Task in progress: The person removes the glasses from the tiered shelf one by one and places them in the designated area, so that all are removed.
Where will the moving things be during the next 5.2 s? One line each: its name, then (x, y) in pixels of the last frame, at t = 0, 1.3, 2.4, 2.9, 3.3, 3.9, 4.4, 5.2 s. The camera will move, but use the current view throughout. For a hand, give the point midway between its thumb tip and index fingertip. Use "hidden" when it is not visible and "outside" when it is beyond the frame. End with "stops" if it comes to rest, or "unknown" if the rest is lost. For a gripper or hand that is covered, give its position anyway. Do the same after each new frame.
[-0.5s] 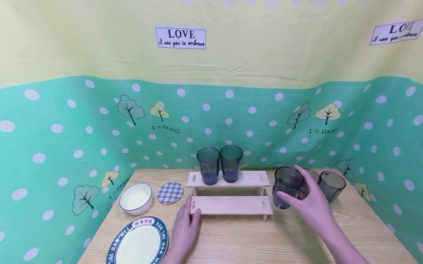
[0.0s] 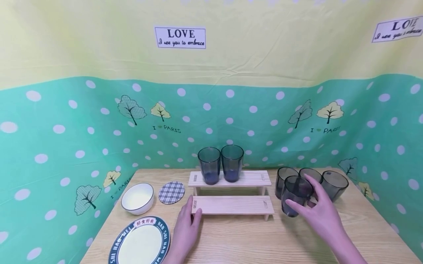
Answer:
right hand: (295, 187) (293, 196) (298, 190) (290, 173) (264, 163) (238, 154) (231, 151) (229, 151)

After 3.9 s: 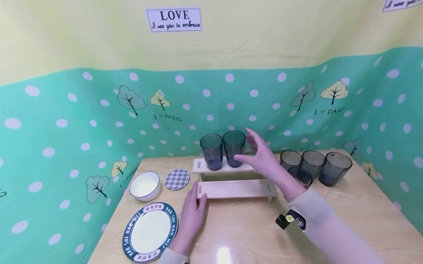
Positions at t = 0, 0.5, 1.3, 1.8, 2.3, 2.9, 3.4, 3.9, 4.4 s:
dark blue tinted glass: (234, 148) (234, 147) (234, 146) (235, 148) (245, 148) (274, 151) (302, 154) (328, 157) (343, 165)
right hand: (239, 142) (233, 138) (231, 139) (231, 139) (242, 140) (271, 141) (301, 144) (327, 146) (342, 156)

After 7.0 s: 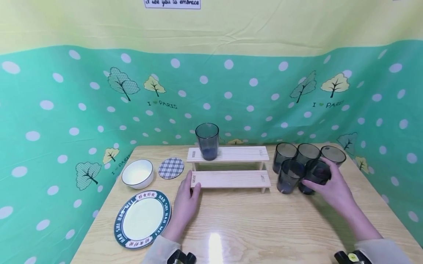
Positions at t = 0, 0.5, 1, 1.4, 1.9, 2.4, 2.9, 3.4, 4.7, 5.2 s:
right hand: (313, 169) (314, 167) (313, 152) (286, 143) (250, 138) (230, 137) (215, 136) (208, 134) stops

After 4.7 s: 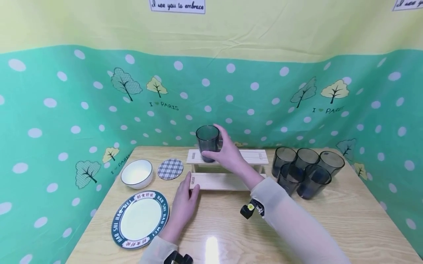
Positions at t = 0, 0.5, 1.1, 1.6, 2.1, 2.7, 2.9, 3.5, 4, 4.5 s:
dark blue tinted glass: (208, 143) (209, 144) (217, 143) (232, 143) (253, 143) (282, 145) (292, 146) (324, 150) (349, 156) (361, 166)
right hand: (206, 138) (207, 138) (215, 137) (229, 137) (252, 137) (283, 137) (293, 137) (328, 141) (355, 149) (370, 160)

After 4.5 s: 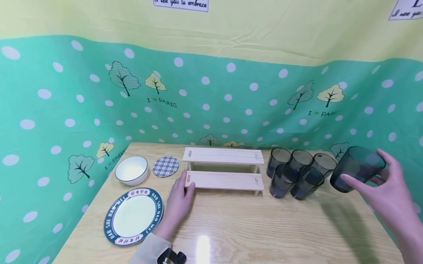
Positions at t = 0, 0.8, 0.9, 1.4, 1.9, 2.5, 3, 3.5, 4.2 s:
dark blue tinted glass: (355, 169) (350, 185) (348, 186) (338, 189) (333, 190) (331, 188) stops
right hand: (363, 162) (357, 177) (355, 178) (344, 183) (338, 183) (336, 183) (336, 182) (337, 182) (338, 179)

